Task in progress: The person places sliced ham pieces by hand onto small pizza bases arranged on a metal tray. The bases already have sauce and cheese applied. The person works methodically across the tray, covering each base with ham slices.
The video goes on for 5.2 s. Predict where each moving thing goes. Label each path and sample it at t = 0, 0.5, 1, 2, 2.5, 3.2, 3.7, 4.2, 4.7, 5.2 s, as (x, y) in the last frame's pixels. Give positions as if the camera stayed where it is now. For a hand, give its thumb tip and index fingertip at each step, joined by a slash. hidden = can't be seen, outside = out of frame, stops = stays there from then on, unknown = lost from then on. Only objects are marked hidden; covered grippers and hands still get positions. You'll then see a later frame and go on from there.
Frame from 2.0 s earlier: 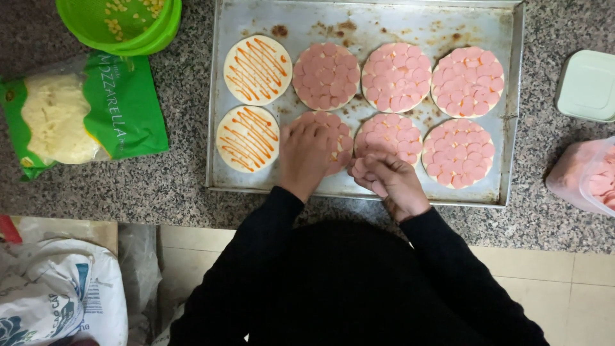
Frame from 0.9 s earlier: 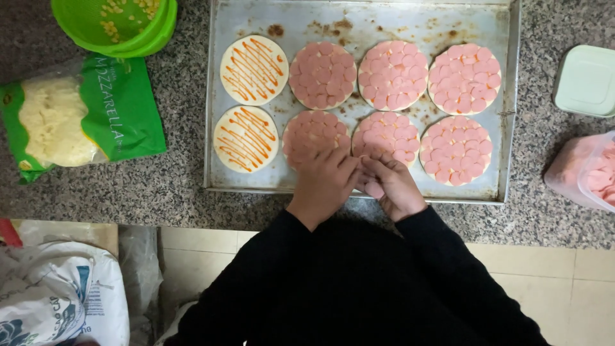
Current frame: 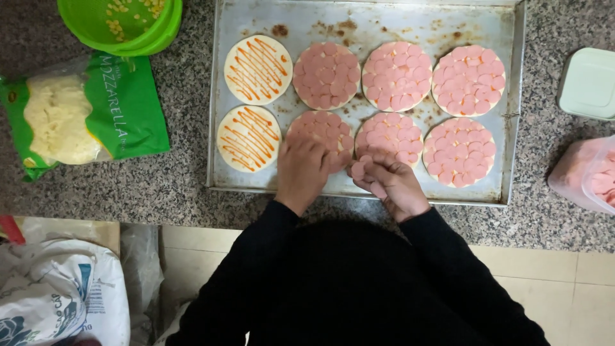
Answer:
handful of ham slices: (365, 174) (363, 174) (366, 174) (371, 176) (369, 175) (352, 211) (364, 227) (358, 252) (316, 206) (290, 164)
left hand: (332, 152)/(325, 159) (345, 150)/(329, 164) (344, 151)/(335, 154) (342, 144)/(337, 145) (341, 140)/(328, 148) (330, 198)/(330, 197) (346, 223)/(347, 218) (353, 257)/(353, 246) (298, 191)/(297, 191) (275, 148)/(275, 140)
right hand: (361, 161)/(359, 158) (364, 159)/(361, 156) (365, 161)/(362, 160) (370, 158)/(367, 157) (368, 160)/(364, 157) (344, 192)/(340, 192) (366, 210)/(352, 203) (354, 241)/(346, 231) (302, 185)/(298, 181) (282, 147)/(280, 142)

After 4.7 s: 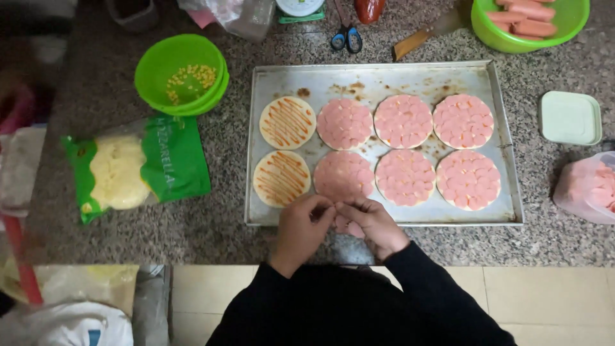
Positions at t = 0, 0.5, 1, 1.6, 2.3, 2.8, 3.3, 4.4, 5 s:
handful of ham slices: (349, 223) (323, 188) (333, 199) (364, 210) (379, 209) (347, 198) (328, 167) (323, 129) (316, 123)
round ham slice: hidden hidden hidden hidden hidden hidden (272, 147) (282, 92) (283, 91)
left hand: (334, 208)/(332, 208) (311, 172)/(310, 166) (324, 190)/(320, 183) (340, 176)/(338, 177) (362, 180)/(352, 182) (337, 178)/(336, 176) (278, 144)/(276, 147) (284, 96)/(280, 100) (304, 112)/(301, 108)
right hand: (336, 204)/(330, 203) (315, 174)/(312, 171) (325, 183)/(323, 183) (364, 197)/(359, 198) (381, 193)/(376, 194) (347, 182)/(340, 181) (328, 170)/(326, 153) (318, 123)/(323, 116) (315, 108)/(312, 107)

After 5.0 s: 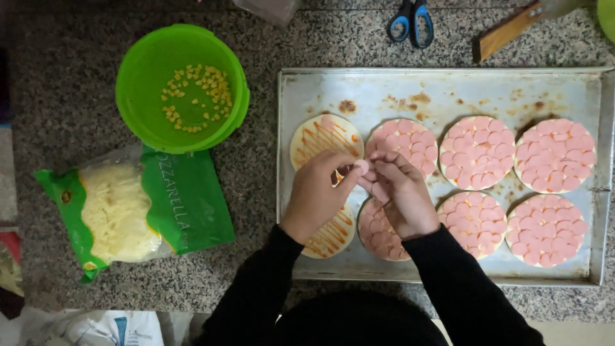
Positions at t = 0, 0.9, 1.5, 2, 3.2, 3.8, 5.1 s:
handful of ham slices: (375, 181) (375, 193) (382, 199) (371, 195) (373, 185) (354, 190) hidden
round ham slice: (361, 166) (328, 134) stops
round ham slice: hidden hidden hidden hidden hidden (350, 182) (326, 164)
left hand: (362, 169)/(356, 162) (327, 134)/(320, 141) (376, 206)/(374, 197) (363, 190)/(362, 186) (324, 151)/(315, 156) (348, 190)/(342, 189) (322, 170)/(314, 177)
right hand: (375, 160)/(369, 154) (375, 168)/(368, 164) (409, 149)/(383, 140) (369, 172)/(358, 180) (371, 180)/(366, 182) (351, 192)/(345, 186) (370, 190)/(360, 188)

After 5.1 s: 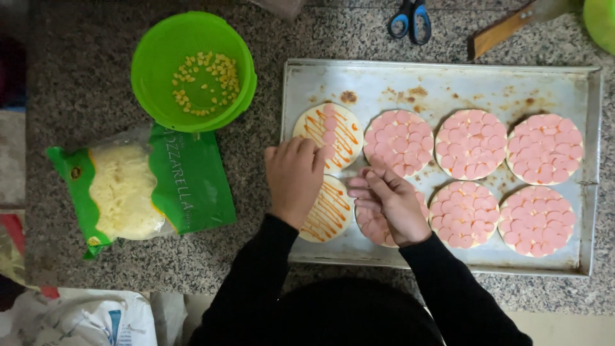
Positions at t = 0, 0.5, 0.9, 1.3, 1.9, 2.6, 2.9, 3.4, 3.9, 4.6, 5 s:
handful of ham slices: hidden hidden hidden outside outside outside (523, 249) (388, 224) (381, 194) (366, 179) (351, 175)
left hand: (323, 152)/(316, 158) (449, 272)/(450, 276) (538, 295)/(542, 294) (595, 302)/(592, 295) (599, 307)/(598, 299) (598, 302)/(595, 292) (568, 281)/(565, 268) (366, 228)/(356, 229) (331, 174)/(326, 174) (331, 167)/(322, 172) (342, 166)/(335, 164)
right hand: (368, 174)/(359, 172) (450, 196)/(424, 194) (566, 256)/(551, 244) outside outside outside (532, 243)/(510, 223) (387, 214)/(376, 209) (380, 183)/(372, 178) (368, 175)/(362, 164) (349, 164)/(345, 160)

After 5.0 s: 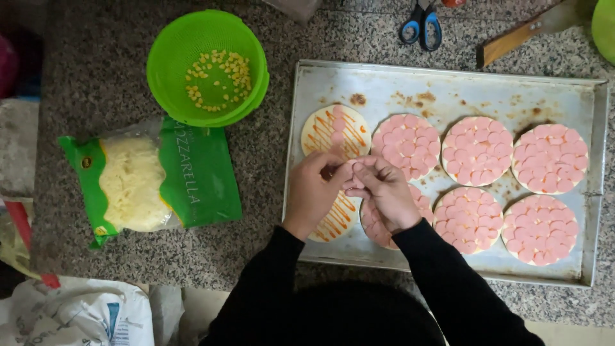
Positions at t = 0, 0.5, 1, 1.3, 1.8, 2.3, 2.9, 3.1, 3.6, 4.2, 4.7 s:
handful of ham slices: (357, 176) (362, 151) (368, 148) (371, 150) (366, 154) (368, 155) (364, 157) (363, 155) (357, 157) stops
left hand: (349, 166)/(343, 164) (322, 115)/(319, 113) (324, 109)/(316, 115) (324, 112)/(314, 117) (359, 145)/(358, 135) (365, 152)/(359, 147) (316, 122)/(311, 122) (316, 117)/(307, 120) (315, 116)/(302, 121) (348, 154)/(350, 146) (305, 133)/(301, 135)
right hand: (356, 164)/(352, 160) (366, 163)/(360, 139) (366, 146)/(359, 146) (369, 144)/(362, 147) (371, 139)/(363, 140) (368, 149)/(363, 145) (364, 151)/(357, 141) (366, 152)/(356, 140) (357, 151)/(354, 143) (357, 148)/(350, 135) (362, 144)/(352, 142)

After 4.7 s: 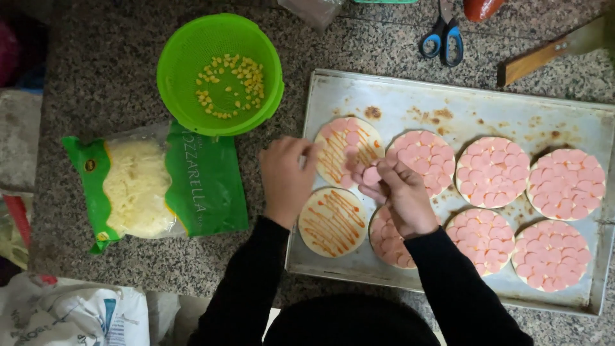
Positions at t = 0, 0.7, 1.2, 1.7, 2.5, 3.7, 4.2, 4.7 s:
handful of ham slices: (371, 176) (365, 178) (363, 177) (360, 187) (362, 181) (366, 187) (368, 188) (357, 202)
left hand: (319, 150)/(315, 152) (320, 143)/(312, 147) (319, 141)/(310, 142) (351, 181)/(348, 180) (316, 158)/(310, 161) (309, 166)/(306, 166) (320, 171)/(312, 172) (347, 195)/(344, 190)
right hand: (377, 164)/(366, 161) (366, 178)/(362, 166) (371, 170)/(362, 166) (366, 175)/(356, 175) (366, 179)/(362, 175) (374, 175)/(367, 179) (373, 177)/(369, 179) (356, 187)/(347, 188)

